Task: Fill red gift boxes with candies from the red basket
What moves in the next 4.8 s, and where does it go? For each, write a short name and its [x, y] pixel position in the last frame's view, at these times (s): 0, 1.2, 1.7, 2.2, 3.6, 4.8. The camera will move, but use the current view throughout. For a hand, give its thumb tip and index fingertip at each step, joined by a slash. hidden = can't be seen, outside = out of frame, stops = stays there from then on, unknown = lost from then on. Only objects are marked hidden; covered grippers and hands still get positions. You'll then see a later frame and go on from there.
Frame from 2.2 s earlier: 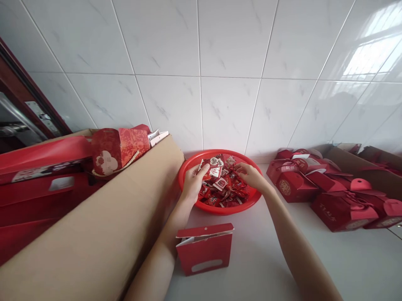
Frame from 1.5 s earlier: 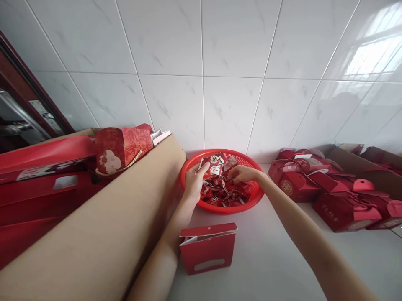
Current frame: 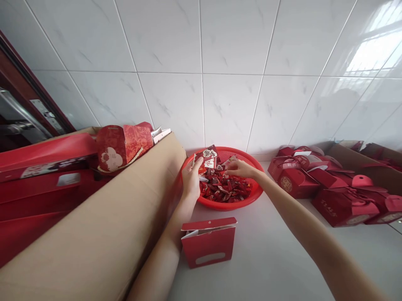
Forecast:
bunch of red and white wrapped candies: [207, 161] [202, 160] [202, 160] [206, 161] [214, 166] [182, 223]
red wrapped candy packets: hidden hidden hidden hidden [246, 161] [265, 193]
left hand: [205, 157]/[204, 159] [198, 157]/[197, 155] [199, 157]/[198, 156] [201, 157]/[201, 156] [218, 161]/[213, 164] [189, 228]/[189, 213]
right hand: [223, 172]/[228, 176] [211, 199]/[203, 189] [224, 174]/[216, 171] [232, 197]/[224, 196] [250, 154]/[244, 148] [262, 185]/[257, 187]

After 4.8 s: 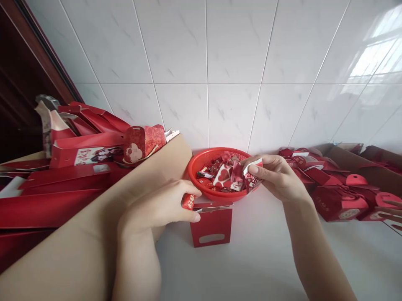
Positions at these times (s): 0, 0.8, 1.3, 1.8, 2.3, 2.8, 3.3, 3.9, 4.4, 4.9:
red gift box with window: [212, 224] [221, 218] [219, 217] [220, 218] stops
bunch of red and white wrapped candies: [189, 201] [202, 181] [209, 184] [213, 186] [209, 178] hidden hidden hidden hidden hidden
red wrapped candy packets: [251, 175] [233, 179] [232, 179] [233, 180] [234, 180] [232, 183] [225, 190] [228, 187] [234, 183] [224, 200]
left hand: [194, 205]/[194, 194] [211, 184]/[213, 190] [213, 186]/[219, 184] [217, 185]/[222, 188] [213, 189]/[214, 199] [217, 206]/[216, 197] [218, 212]/[216, 195] stops
right hand: [249, 168]/[246, 171] [227, 180]/[225, 184] [228, 179]/[226, 184] [228, 178]/[227, 184] [229, 180]/[227, 186] [230, 184]/[225, 192] [224, 192]/[220, 201] [226, 189]/[220, 196] [226, 184]/[221, 191] [219, 196]/[212, 200]

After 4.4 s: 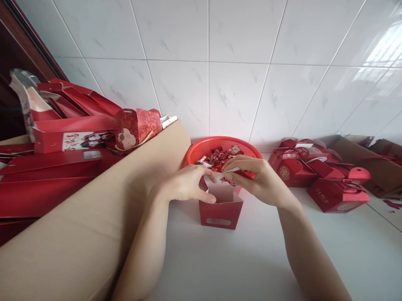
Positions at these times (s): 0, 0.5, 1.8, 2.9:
red gift box with window: [221, 207] [221, 208] [222, 200] [226, 185]
red wrapped candy packets: [236, 174] [223, 191] hidden hidden
left hand: [217, 201]/[215, 184] [217, 200]/[215, 187] [212, 188]/[217, 186] [212, 158]/[215, 159]
right hand: [226, 174]/[220, 181] [218, 186]/[211, 190] [232, 180]/[228, 161] [242, 158]/[239, 158]

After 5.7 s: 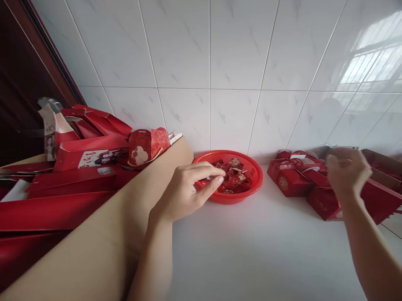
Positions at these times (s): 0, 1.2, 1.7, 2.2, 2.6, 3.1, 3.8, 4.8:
red gift box with window: hidden outside outside [147, 138] [235, 203] [228, 226] [220, 219] [217, 225]

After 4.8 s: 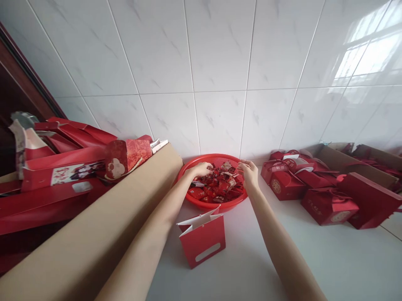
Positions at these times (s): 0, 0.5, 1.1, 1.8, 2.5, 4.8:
right hand: [240, 165]/[241, 162] [239, 165]/[240, 162] [238, 165]/[240, 163] [238, 165]/[240, 163] [238, 164]/[239, 163] [235, 175]/[230, 167]

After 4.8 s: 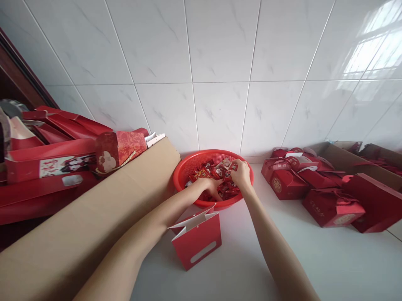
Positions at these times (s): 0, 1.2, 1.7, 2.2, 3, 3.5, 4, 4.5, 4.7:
dark red wrapped candy: hidden hidden [220, 173] [227, 164] [237, 163] stops
left hand: [218, 204]/[225, 187] [214, 186]/[213, 183] unknown
right hand: [233, 172]/[229, 163] [227, 197]/[222, 190] [230, 180]/[226, 177] [228, 163]/[228, 165] [239, 158]/[242, 161] stops

